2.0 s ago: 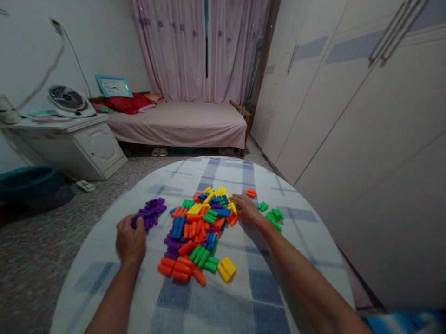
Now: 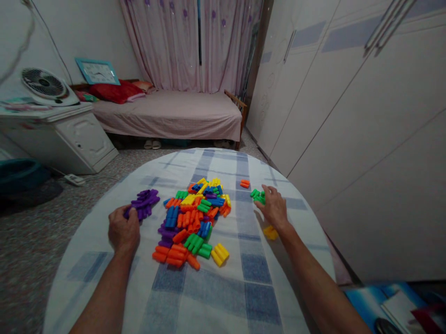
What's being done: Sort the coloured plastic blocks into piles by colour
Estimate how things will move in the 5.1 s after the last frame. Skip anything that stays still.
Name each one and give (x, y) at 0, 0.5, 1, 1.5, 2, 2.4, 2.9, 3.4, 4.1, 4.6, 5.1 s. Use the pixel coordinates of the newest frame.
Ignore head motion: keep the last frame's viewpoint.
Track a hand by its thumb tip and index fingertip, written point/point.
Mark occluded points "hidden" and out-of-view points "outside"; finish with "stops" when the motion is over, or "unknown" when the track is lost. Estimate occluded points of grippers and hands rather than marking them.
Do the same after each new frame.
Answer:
yellow plastic block: (226, 199) (228, 198) (253, 209) (262, 219) stops
yellow plastic block: (220, 254) (220, 254) (220, 254) (220, 254) (217, 252) (265, 217) (269, 219) hidden hidden hidden hidden
yellow plastic block: hidden hidden hidden hidden (223, 197) (223, 197) (223, 197) (224, 197) (242, 203) (281, 216) (282, 216)
right hand: (257, 201)/(260, 186) (228, 202)/(227, 197) (259, 208)/(256, 208) (269, 217)/(268, 212) (220, 262)/(211, 244) (258, 219)/(258, 209) (267, 219)/(268, 211) (228, 196)/(225, 195) (248, 202)/(247, 199) (288, 213)/(284, 211) (255, 204)/(254, 199)

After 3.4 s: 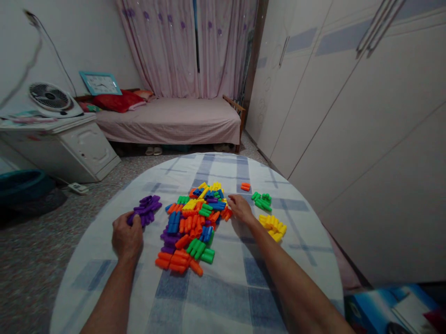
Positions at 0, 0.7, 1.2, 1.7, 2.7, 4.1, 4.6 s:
yellow plastic block: (225, 201) (243, 207) (283, 218) stops
orange plastic block: (226, 214) (226, 214) (226, 214) (226, 214) (238, 183) stops
right hand: (229, 200)/(226, 199) (249, 206)/(248, 202) (289, 215)/(286, 213) (256, 207)/(255, 202) (238, 183)/(239, 182) (228, 204)/(224, 198) (222, 210)/(223, 202)

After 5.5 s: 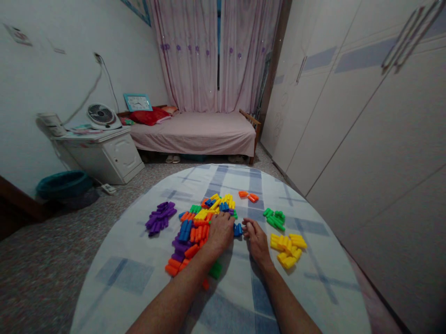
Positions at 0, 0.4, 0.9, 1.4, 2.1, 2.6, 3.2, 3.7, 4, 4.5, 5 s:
blue plastic block: (238, 230) (238, 230) (242, 234) (207, 234) (157, 251) hidden hidden (153, 254) stops
blue plastic block: (234, 222) (239, 222) (241, 229) (207, 227) (143, 257) (134, 275) stops
blue plastic block: (185, 230) (185, 230) (185, 230) (185, 230) (185, 230) (185, 230) (181, 227) (138, 250) (139, 250) (138, 255) (138, 255)
left hand: (232, 225)/(235, 223) (239, 225)/(239, 224) (245, 240)/(244, 223) (212, 231)/(212, 212) (155, 246)/(147, 236) (185, 234)/(185, 227) (180, 230)/(179, 218) (141, 250)/(138, 247) (147, 245)/(145, 238) (177, 250)/(188, 235) (179, 252)/(183, 246)
right hand: (249, 222)/(243, 220) (250, 221)/(245, 219) (258, 220)/(252, 218) (256, 220)/(252, 219) (250, 223)/(247, 221) (250, 223)/(246, 221) stops

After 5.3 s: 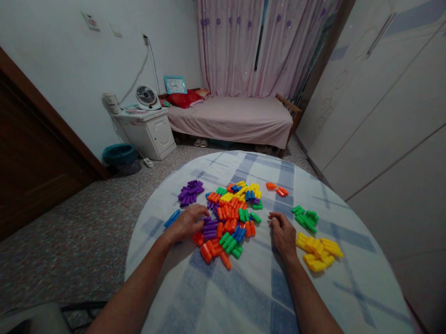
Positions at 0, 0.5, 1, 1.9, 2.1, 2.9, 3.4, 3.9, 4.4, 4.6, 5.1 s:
purple plastic block: (210, 223) (211, 221) (188, 185) hidden hidden hidden hidden hidden hidden hidden hidden
purple plastic block: (210, 234) (210, 234) (210, 234) (210, 234) (210, 234) (181, 192) (182, 190) hidden hidden hidden hidden
left hand: (202, 223)/(209, 218) (205, 222)/(210, 215) (189, 187)/(188, 184) (192, 199)/(189, 187) (208, 225)/(208, 218) (188, 193)/(185, 188) (186, 191)/(184, 185) (215, 218)/(219, 202) (210, 217)/(216, 209) (207, 214)/(214, 211) (213, 210)/(213, 203)

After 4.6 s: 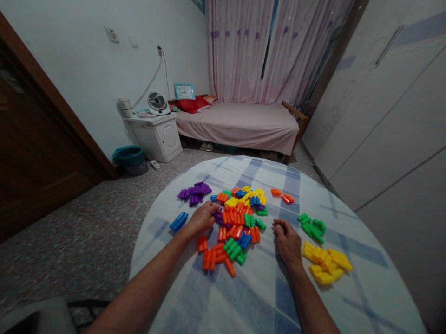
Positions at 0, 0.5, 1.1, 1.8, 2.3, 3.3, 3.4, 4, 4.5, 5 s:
purple plastic block: (217, 210) (217, 208) (192, 181) (193, 184) (193, 184) hidden hidden hidden hidden hidden
purple plastic block: (219, 218) (219, 218) (219, 218) (219, 218) (221, 219) (195, 195) (192, 185) stops
left hand: (212, 217)/(219, 215) (217, 214)/(217, 206) (194, 183)/(193, 179) (219, 223)/(226, 210) (222, 226)/(226, 212) (196, 192)/(196, 191) (190, 185)/(189, 184) (193, 186)/(192, 184) (222, 208)/(223, 206) (228, 221)/(227, 216)

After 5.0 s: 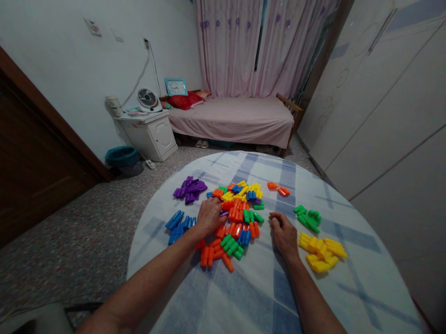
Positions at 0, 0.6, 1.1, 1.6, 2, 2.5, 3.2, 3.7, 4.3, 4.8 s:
purple plastic block: (223, 212) (192, 197) (224, 212) (238, 213) (243, 220) (167, 193) (175, 196) stops
orange plastic block: (226, 206) (200, 191) (236, 216) (247, 212) (253, 219) (258, 218) (260, 216) (266, 213) (288, 181) (279, 185)
left hand: (225, 217)/(224, 212) (198, 198)/(196, 197) (225, 218)/(229, 211) (237, 219)/(241, 211) (241, 225)/(247, 217) (171, 194)/(168, 191) (193, 203)/(195, 198) (222, 217)/(228, 215) (219, 217)/(222, 218) (213, 211)/(219, 216)
right hand: (274, 218)/(270, 215) (275, 219)/(270, 215) (274, 219)/(270, 215) (264, 219)/(264, 211) (251, 226)/(253, 211) (257, 223)/(258, 211) (259, 222)/(259, 210) (266, 218)/(264, 210) (286, 183)/(285, 178) (267, 193)/(265, 189)

